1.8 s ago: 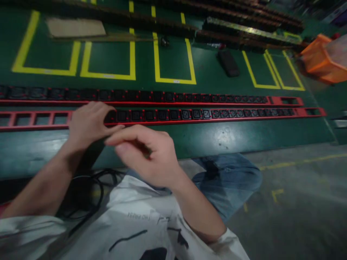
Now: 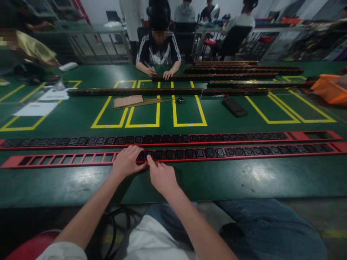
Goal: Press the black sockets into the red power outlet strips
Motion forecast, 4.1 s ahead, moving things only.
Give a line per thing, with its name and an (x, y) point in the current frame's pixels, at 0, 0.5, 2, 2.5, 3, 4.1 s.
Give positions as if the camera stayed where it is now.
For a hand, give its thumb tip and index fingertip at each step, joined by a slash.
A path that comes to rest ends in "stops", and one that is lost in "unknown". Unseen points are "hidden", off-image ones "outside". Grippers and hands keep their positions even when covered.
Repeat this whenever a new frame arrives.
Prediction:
right hand: (151, 169)/(148, 156) (153, 168)/(151, 155) (142, 172)/(139, 157) (142, 172)/(140, 157) (142, 173)/(141, 156) (221, 160)/(218, 148)

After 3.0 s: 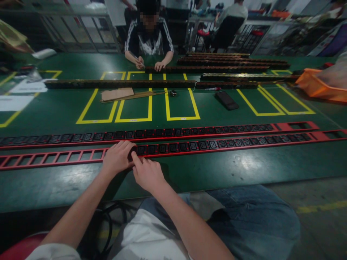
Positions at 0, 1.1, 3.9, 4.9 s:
red outlet strip fully fitted with black sockets: (159, 133) (159, 133) (137, 135) (100, 140)
red outlet strip partly fitted with sockets, with empty slots: (163, 149) (163, 150) (133, 171) (133, 171)
left hand: (134, 156)/(135, 147) (143, 157)/(137, 148) (95, 146)/(100, 136) unknown
right hand: (135, 168)/(133, 152) (214, 152)/(210, 141) (206, 132)/(199, 121) (176, 145)/(172, 134)

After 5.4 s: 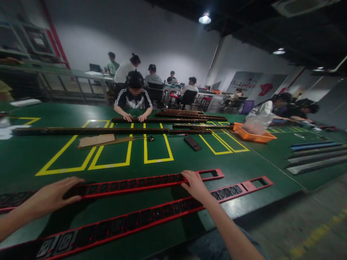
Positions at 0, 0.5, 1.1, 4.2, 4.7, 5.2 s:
red outlet strip fully fitted with black sockets: (98, 189) (99, 188) (69, 189) (153, 183) (122, 188) (85, 192)
right hand: (183, 182)/(180, 173) (184, 181)/(178, 172) (183, 178)/(180, 171) (176, 182)/(180, 178) (174, 178)/(180, 177) (175, 176)/(177, 173)

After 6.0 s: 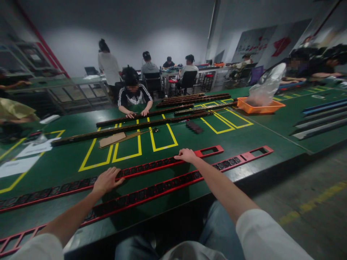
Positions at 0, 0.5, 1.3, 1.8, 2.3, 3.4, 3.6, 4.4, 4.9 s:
right hand: (176, 157)/(179, 155) (176, 158)/(177, 155) (170, 160)/(171, 158) (169, 160)/(171, 158) unknown

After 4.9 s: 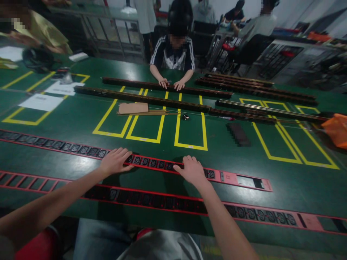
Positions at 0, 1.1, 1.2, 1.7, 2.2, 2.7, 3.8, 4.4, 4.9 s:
red outlet strip fully fitted with black sockets: (119, 157) (132, 158) (132, 160) (132, 160) (132, 159) (134, 160) (140, 161) (140, 160) (139, 158)
left hand: (133, 164)/(131, 156) (150, 167)/(147, 158) (151, 167)/(146, 158) (152, 167)/(147, 157) (152, 168)/(147, 158) (151, 168)/(146, 157) (160, 170)/(162, 161) (156, 170)/(162, 160) (157, 168)/(161, 155)
right hand: (175, 165)/(182, 163) (191, 167)/(194, 168) (190, 167)/(194, 168) (183, 163)/(191, 167) (182, 163)/(191, 167) (182, 164)/(186, 166) (179, 173)/(172, 165) (181, 174)/(172, 165) (191, 172)/(181, 163)

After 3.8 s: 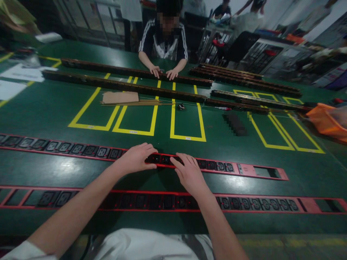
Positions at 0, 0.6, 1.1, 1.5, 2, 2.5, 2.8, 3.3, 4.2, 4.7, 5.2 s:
red outlet strip fully fitted with black sockets: (130, 156) (130, 156) (129, 153) (129, 151) (129, 150) (127, 150) (128, 149) (138, 151) stops
left hand: (155, 165)/(157, 155) (150, 166)/(157, 154) (152, 163)/(156, 148) (152, 159)/(154, 147) (152, 159)/(154, 147) (152, 159)/(154, 147) (141, 157)/(142, 148) (152, 161)/(153, 148) stops
right hand: (177, 167)/(169, 158) (179, 168)/(169, 158) (191, 165)/(179, 155) (182, 163)/(177, 155) (177, 168)/(172, 153) (177, 169)/(172, 152) (177, 168)/(172, 153) (183, 161)/(179, 154) (178, 166)/(172, 153) stops

